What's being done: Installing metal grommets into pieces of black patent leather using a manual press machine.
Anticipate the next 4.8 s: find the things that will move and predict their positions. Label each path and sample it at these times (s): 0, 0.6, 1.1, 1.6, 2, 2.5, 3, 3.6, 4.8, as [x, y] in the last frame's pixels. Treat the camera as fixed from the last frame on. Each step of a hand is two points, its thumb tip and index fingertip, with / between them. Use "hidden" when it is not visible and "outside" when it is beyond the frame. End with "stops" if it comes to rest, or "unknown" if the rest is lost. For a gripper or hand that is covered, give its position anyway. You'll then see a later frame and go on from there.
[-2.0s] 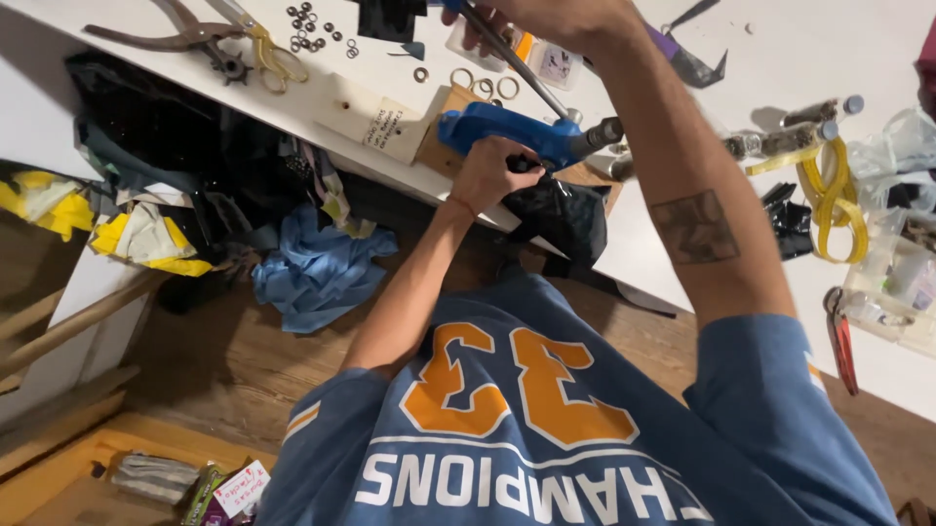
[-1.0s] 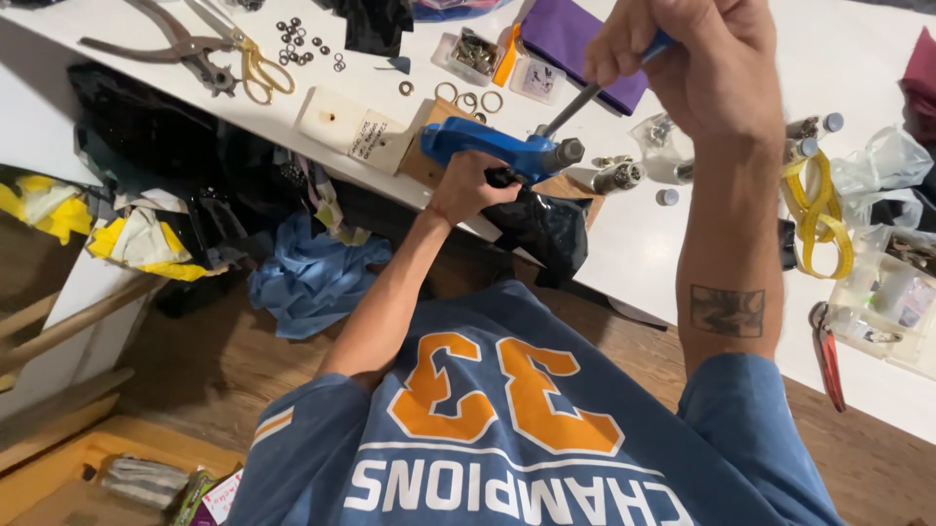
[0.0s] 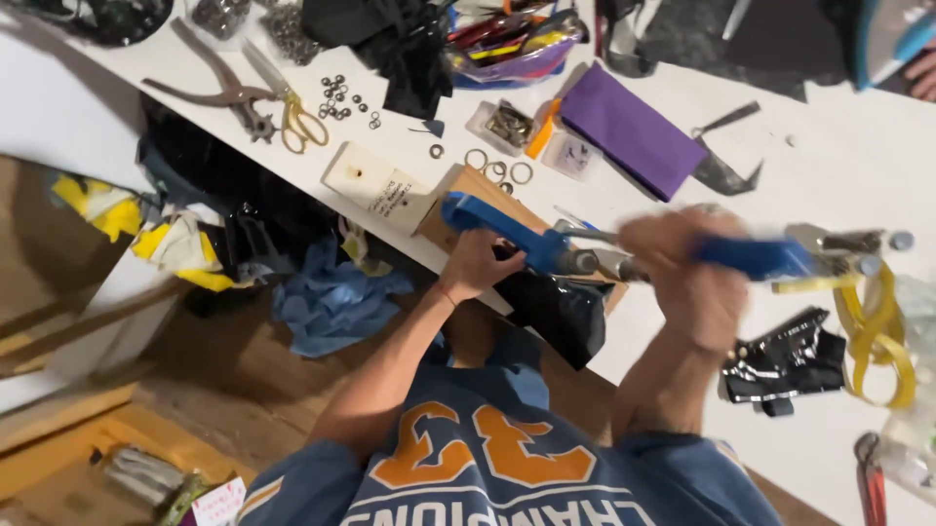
blue hand press lever: [709, 250] [470, 133] stops
black patent leather piece: [556, 310] [535, 317] [520, 318] [553, 378] [643, 485] outside outside [660, 482] [739, 471]
left hand: [527, 255]/[518, 250] [518, 272]/[504, 260] [512, 294]/[512, 275] [534, 335]/[541, 317] [631, 428]/[647, 418] [763, 516]/[793, 481] outside [806, 523]/[860, 508] [733, 514]/[746, 488]
right hand: [720, 270]/[682, 251] [563, 274]/[564, 265] [525, 299]/[536, 291] [591, 395]/[604, 381] outside/[664, 489] outside [728, 515]/[749, 511] [711, 470]/[760, 477] [724, 498]/[784, 499]

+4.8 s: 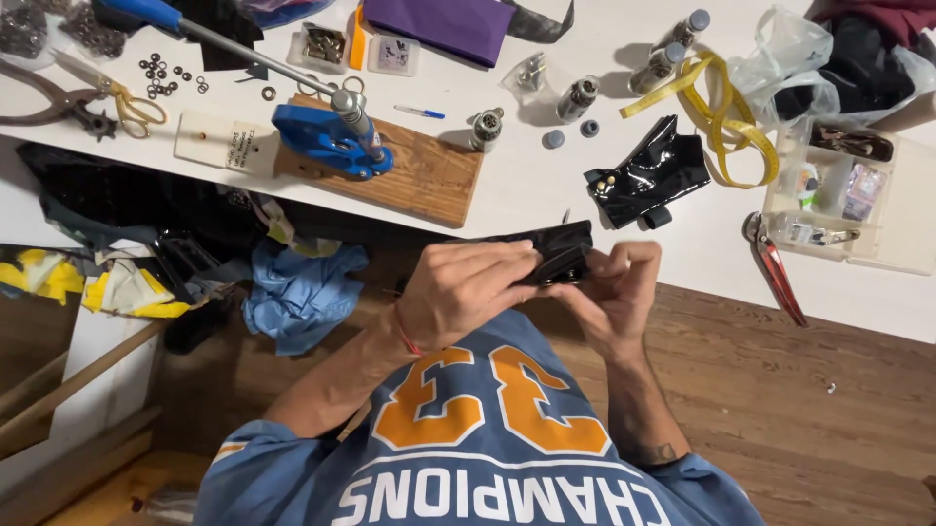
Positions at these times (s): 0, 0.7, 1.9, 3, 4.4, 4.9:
black patent leather piece: [544, 253] [563, 265] [557, 293] [579, 300] [511, 242] [505, 174]
left hand: [535, 290]/[531, 259] [533, 284]/[555, 254] [542, 314]/[549, 304] [554, 346]/[549, 331] [467, 255]/[478, 180] [444, 177]/[432, 145]
right hand: [558, 290]/[609, 266] [555, 302]/[583, 278] [561, 326]/[569, 295] [554, 347]/[576, 329] [576, 250]/[558, 231] [531, 305]/[541, 236]

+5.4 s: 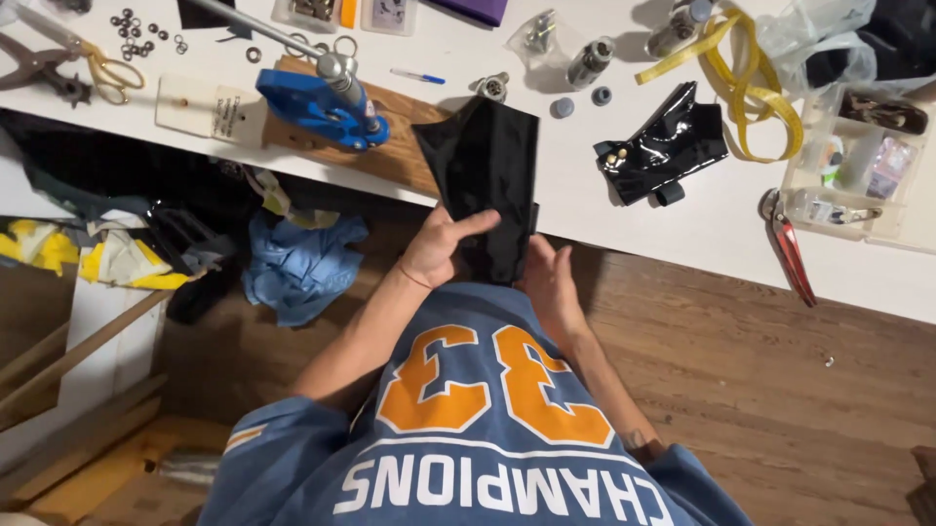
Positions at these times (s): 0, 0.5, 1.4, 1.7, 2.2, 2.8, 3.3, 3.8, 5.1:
black patent leather piece: [487, 183] [504, 195] [522, 204] [488, 182] [530, 199] [491, 202] [469, 195] [485, 204] [480, 255]
left hand: [492, 221]/[499, 202] [498, 236]/[479, 195] [496, 255]/[508, 209] [469, 235]/[460, 178] [481, 225]/[506, 192] [435, 197]/[518, 195] [432, 207]/[499, 202] [481, 237]/[493, 219] [479, 235]/[493, 233]
right hand: [556, 256]/[522, 248] [538, 249]/[546, 228] [539, 255]/[541, 248] [601, 246]/[615, 221] [536, 295]/[539, 241] [469, 350]/[464, 302] [496, 322]/[510, 293] [536, 228]/[533, 235] [532, 260]/[553, 241]

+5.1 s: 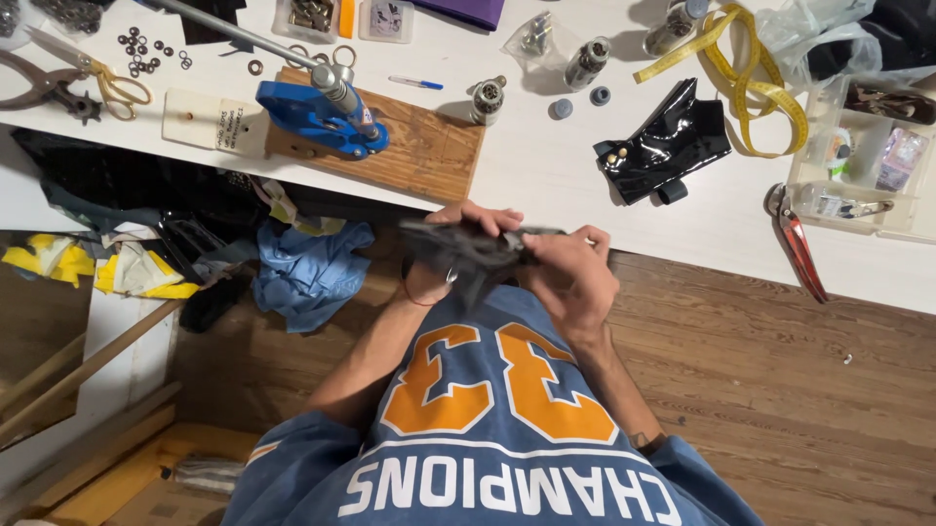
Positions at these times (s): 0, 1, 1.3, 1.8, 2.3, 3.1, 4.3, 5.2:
black patent leather piece: [471, 254] [465, 245] [517, 202] [536, 193] [498, 182] stops
small open jar of metal fasteners: [487, 101] [487, 101] [487, 101] [487, 101] [487, 101] [442, 88] [429, 83] [439, 92]
left hand: [476, 236]/[491, 233] [485, 240]/[492, 214] [503, 243]/[495, 196] [521, 212]/[495, 143] [499, 198]/[493, 171] [467, 120]/[467, 76] [462, 115]/[450, 69] [460, 113]/[473, 93]
right hand: [530, 260]/[550, 240] [533, 268]/[568, 226] [556, 236]/[553, 227] [557, 220]/[554, 225] [592, 198]/[591, 193] [484, 110]/[487, 86] [480, 94]/[479, 88] [488, 123]/[482, 114]

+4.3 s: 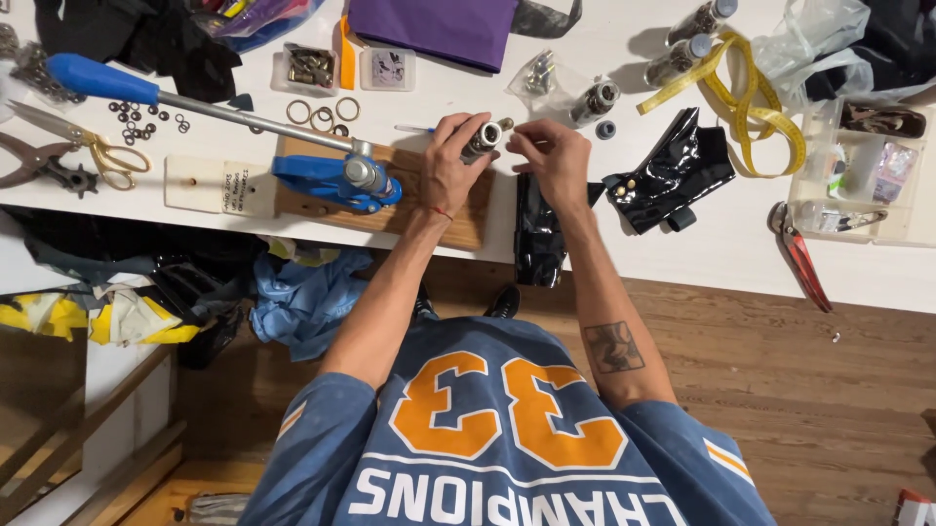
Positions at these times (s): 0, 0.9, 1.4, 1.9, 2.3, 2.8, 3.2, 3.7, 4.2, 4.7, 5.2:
small open jar of metal fasteners: [481, 142] [491, 150] [490, 147] [483, 129] [496, 136] [496, 136] [496, 136] [479, 160] [470, 172] [465, 156] [462, 151]
left hand: [496, 156]/[487, 113] [497, 156]/[513, 138] [490, 158]/[504, 125] [504, 145]/[489, 100] [526, 188]/[498, 164] [540, 172]/[547, 159] [497, 162]/[447, 142] [475, 171]/[495, 145] [482, 188]/[500, 172] [482, 170]/[470, 131] [487, 160]/[465, 124]
right hand: [516, 135]/[514, 129] [522, 162]/[513, 151] [515, 147]/[514, 143] [547, 153]/[549, 149] [551, 161]/[553, 158] [570, 165]/[567, 157] [555, 173]/[546, 157] [511, 177]/[507, 163] [505, 190]/[502, 187] [486, 153]/[480, 139] [514, 134]/[506, 121]

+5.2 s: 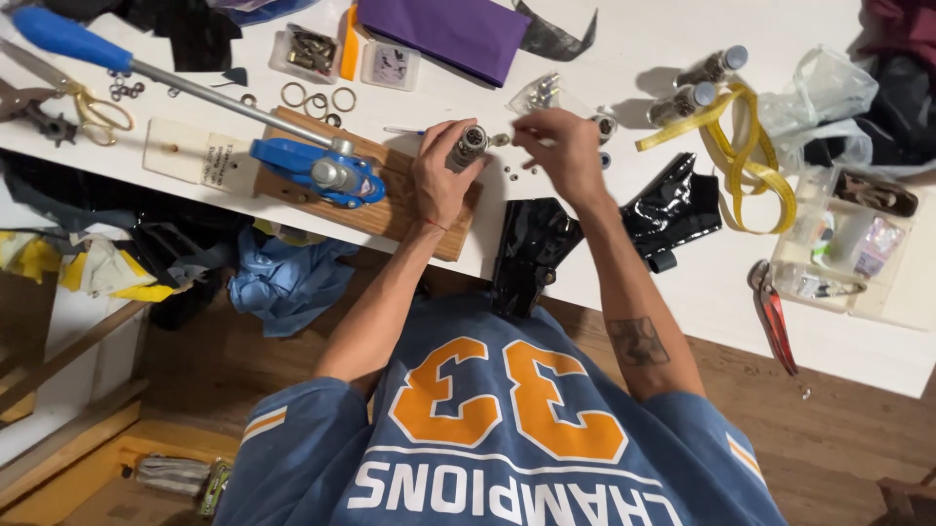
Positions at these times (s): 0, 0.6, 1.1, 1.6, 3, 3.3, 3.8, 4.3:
small open jar of metal fasteners: [467, 148] [483, 127] stops
left hand: [490, 159]/[473, 121] [519, 196]/[521, 183] [526, 185]/[521, 183] [528, 197]/[527, 190] [538, 168]/[537, 162] [543, 177]/[544, 165] [492, 183]/[483, 170] [529, 200]/[523, 187]
right hand: [519, 137]/[514, 123] [559, 175]/[558, 164] [564, 181]/[566, 172] [634, 174]/[640, 162] [561, 178]/[568, 176] [555, 186]/[561, 181] [507, 127]/[516, 106] [603, 125]/[629, 96]

